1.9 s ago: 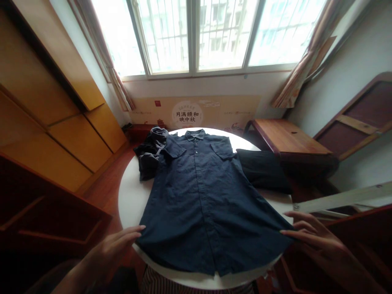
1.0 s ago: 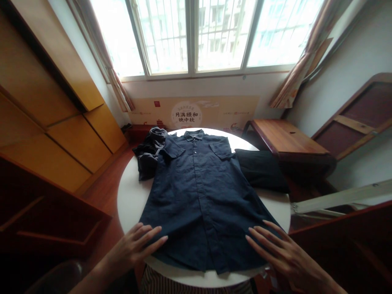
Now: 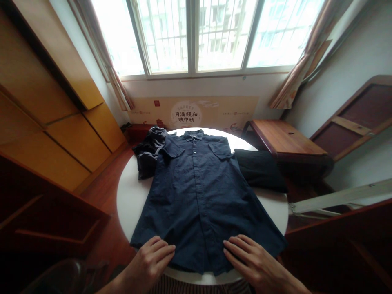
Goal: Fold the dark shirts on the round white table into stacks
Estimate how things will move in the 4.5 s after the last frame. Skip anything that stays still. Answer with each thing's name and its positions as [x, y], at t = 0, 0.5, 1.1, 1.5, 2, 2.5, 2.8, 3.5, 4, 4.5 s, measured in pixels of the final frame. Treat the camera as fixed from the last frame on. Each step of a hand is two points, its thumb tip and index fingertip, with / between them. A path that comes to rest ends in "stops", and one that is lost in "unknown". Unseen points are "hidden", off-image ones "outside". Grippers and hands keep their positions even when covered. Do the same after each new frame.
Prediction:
navy button-up shirt: [200, 196] [199, 194] [191, 198] [194, 200] [198, 189] [201, 182] [197, 172] [199, 166] [200, 167] [204, 193]
left hand: [171, 258]/[179, 255] [144, 251]/[158, 245] [106, 250]/[131, 238] [107, 250]/[129, 239] unknown
right hand: [236, 263]/[223, 255] [262, 263]/[240, 248] [268, 266]/[246, 263] [274, 261]/[262, 241] unknown

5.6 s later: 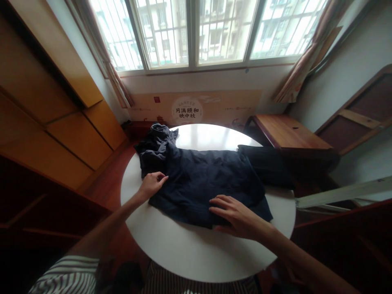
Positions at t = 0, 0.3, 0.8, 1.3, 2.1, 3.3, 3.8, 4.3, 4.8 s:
navy button-up shirt: [207, 186] [207, 187] [209, 184] [206, 190] [184, 173] [188, 179] stops
left hand: [168, 175]/[166, 179] [162, 177]/[160, 181] [164, 148]/[169, 148] [166, 147]/[166, 151] [199, 196]/[200, 187] [203, 166]/[202, 167] [172, 155]/[172, 150] [170, 147]/[173, 144] [173, 173]/[177, 165]
right hand: [216, 226]/[210, 210] [211, 233]/[219, 229] [166, 185]/[170, 185] [192, 170]/[195, 174] [231, 193]/[228, 179] [203, 152]/[201, 148] [213, 155]/[218, 149] [185, 193]/[181, 179] [198, 167]/[195, 160]

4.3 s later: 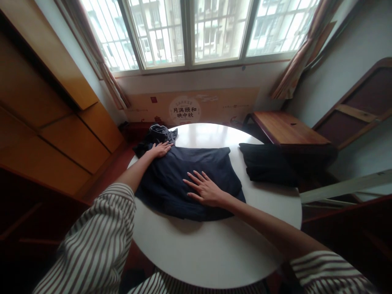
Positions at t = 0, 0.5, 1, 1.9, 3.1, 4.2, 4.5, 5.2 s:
navy button-up shirt: [190, 181] [190, 181] [190, 181] [210, 187] [215, 181] [213, 185] stops
left hand: [170, 148]/[173, 145] [175, 175]/[178, 167] [148, 179]/[143, 173] [216, 186]/[218, 170] [210, 216]/[219, 208] [199, 145]/[197, 146] unknown
right hand: [188, 195]/[183, 181] [201, 168]/[197, 160] [203, 168]/[202, 157] [189, 160]/[191, 143] [225, 151]/[224, 150] [237, 194]/[239, 175] [242, 190]/[241, 178] [222, 149]/[226, 148]

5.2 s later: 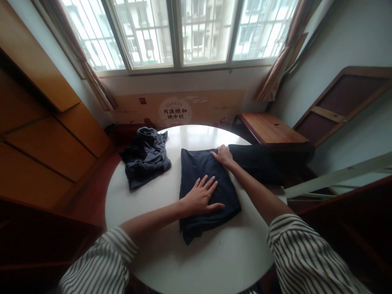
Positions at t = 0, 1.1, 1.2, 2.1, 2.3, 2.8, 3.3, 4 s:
navy button-up shirt: [207, 188] [207, 188] [207, 188] [207, 188] [206, 191] [205, 187] [210, 200] [210, 200]
left hand: [223, 209]/[219, 182] [208, 216]/[212, 202] [222, 222]/[222, 199] [192, 177]/[194, 170] [189, 175]/[182, 168] [193, 157]/[189, 152] [185, 183]/[189, 180] [184, 200]/[194, 198]
right hand: [212, 151]/[216, 149] [179, 155]/[181, 150] [183, 155]/[184, 149] [215, 159]/[220, 156] [215, 163]/[219, 163] [216, 164]/[215, 153] [228, 184]/[220, 179] [231, 183]/[226, 184]

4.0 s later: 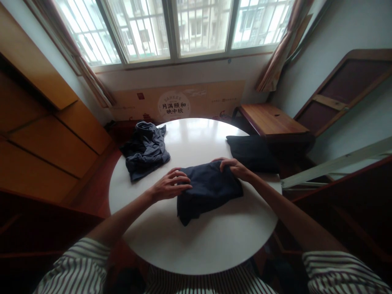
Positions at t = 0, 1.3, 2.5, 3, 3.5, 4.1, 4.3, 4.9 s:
navy button-up shirt: [207, 188] [208, 192] [203, 187] [206, 188] [202, 149] [205, 184] stops
left hand: [183, 189]/[191, 187] [181, 177]/[188, 170] [179, 198]/[188, 191] [188, 176]/[185, 177] [180, 154]/[187, 143] [177, 172]/[177, 168] [182, 168]/[178, 164] [184, 165]/[182, 168]
right hand: [228, 172]/[223, 173] [184, 204]/[177, 188] [237, 192]/[225, 190] [213, 172]/[210, 159] [225, 153]/[214, 143] [224, 181]/[221, 172] [219, 169]/[221, 170] [222, 164]/[222, 167]

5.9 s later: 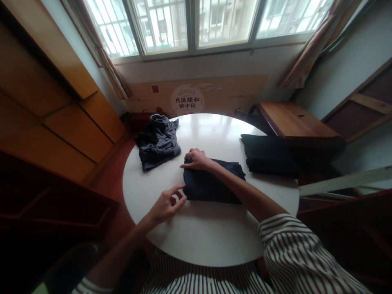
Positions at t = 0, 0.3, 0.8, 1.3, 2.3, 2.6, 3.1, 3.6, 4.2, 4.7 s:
navy button-up shirt: [213, 180] [213, 182] [213, 181] [213, 182] [215, 179] [213, 178] [213, 178] [222, 171] [213, 175] [213, 175]
left hand: [188, 198]/[188, 187] [189, 195]/[188, 192] [192, 186]/[189, 177] [192, 186]/[181, 198] [191, 183]/[180, 195] [197, 182]/[200, 174] [190, 202]/[201, 183] [192, 141]/[190, 138] [198, 182]/[191, 173] [187, 187]/[196, 175]
right hand: [180, 167]/[184, 162] [179, 165]/[183, 162] [185, 152]/[191, 158] [182, 157]/[189, 162] [239, 163]/[243, 167] [225, 192]/[220, 179] [241, 202]/[230, 186] [252, 147]/[257, 138] [222, 190]/[221, 173] [248, 186]/[231, 178]

